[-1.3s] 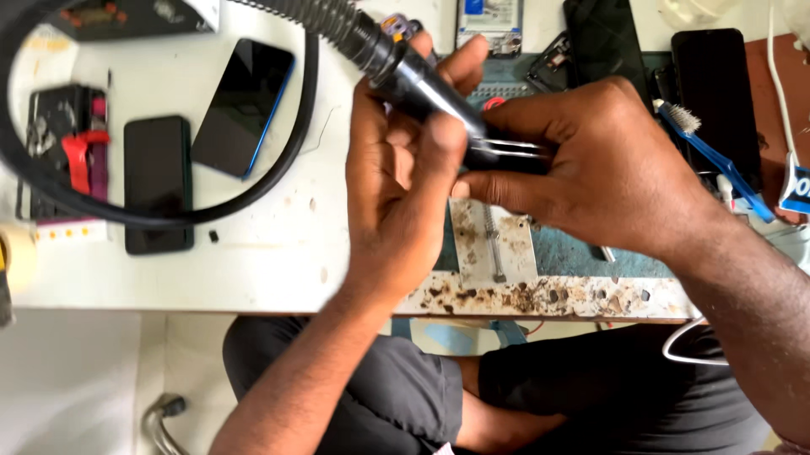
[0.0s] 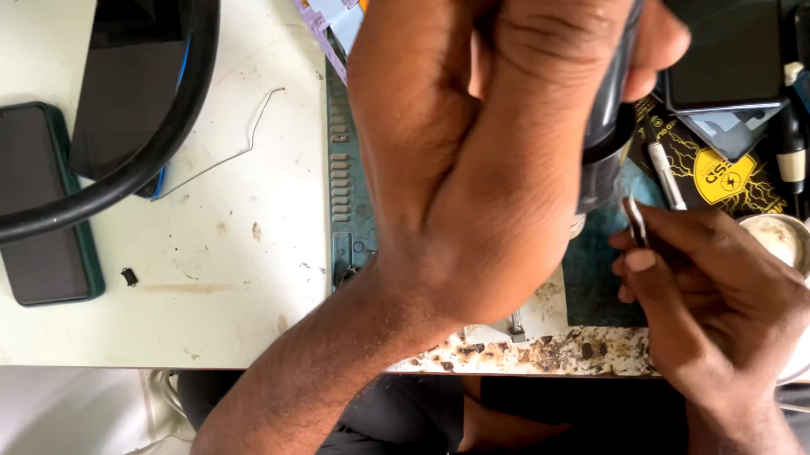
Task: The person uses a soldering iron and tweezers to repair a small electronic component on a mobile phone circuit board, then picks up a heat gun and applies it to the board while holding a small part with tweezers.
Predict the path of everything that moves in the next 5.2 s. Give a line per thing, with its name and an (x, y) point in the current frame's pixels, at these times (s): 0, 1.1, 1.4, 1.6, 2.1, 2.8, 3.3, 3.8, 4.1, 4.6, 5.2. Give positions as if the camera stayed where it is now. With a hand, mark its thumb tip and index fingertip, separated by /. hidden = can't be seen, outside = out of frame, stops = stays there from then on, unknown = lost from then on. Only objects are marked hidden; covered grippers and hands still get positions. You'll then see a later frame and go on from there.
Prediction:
black heat gun with hose: (607, 107) (560, 78) (557, 79) (557, 79) (553, 80) (564, 81) (566, 82) (574, 85) (593, 82) (602, 82) (610, 83)
metal tweezers: (637, 230) (644, 283) (640, 283) (640, 283) (638, 281) (640, 280) (637, 280) (631, 283) (629, 283) (623, 282) hidden
left hand: (625, 41)/outside (716, 79)/outside (718, 81)/outside (718, 81)/outside (719, 83)/outside (700, 97)/outside (695, 99)/(650, 7) (688, 105)/(645, 27) (685, 105)/(644, 31) (687, 105)/(651, 40) (683, 105)/(652, 49)
right hand: (641, 249)/(645, 208) (607, 268)/(613, 237) (606, 270)/(611, 238) (607, 270)/(613, 239) (604, 267)/(610, 238) (608, 262)/(612, 228) (606, 260)/(608, 225) (601, 255)/(607, 231) (595, 253)/(604, 244) (595, 253)/(608, 258) (586, 252)/(602, 238)

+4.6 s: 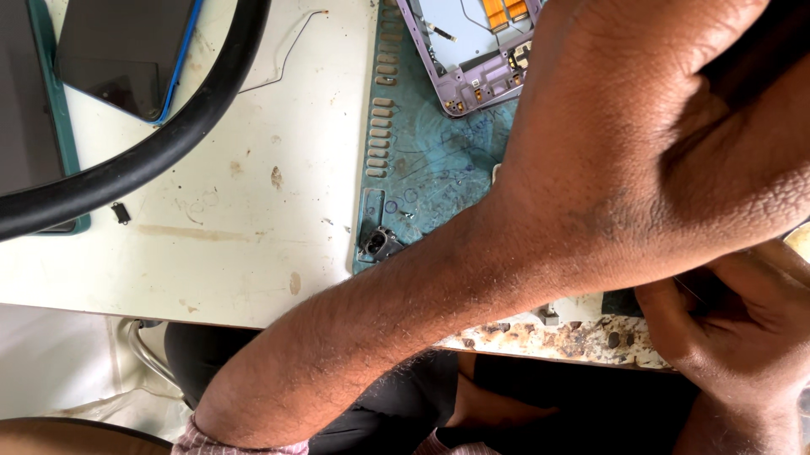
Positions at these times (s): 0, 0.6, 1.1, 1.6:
black heat gun with hose: (753, 61) (756, 63) (756, 57) (734, 41)
metal tweezers: (691, 289) hidden hidden (704, 268)
right hand: (644, 251)/(657, 257) (633, 249)/(654, 236) (640, 249)/(664, 228) unknown

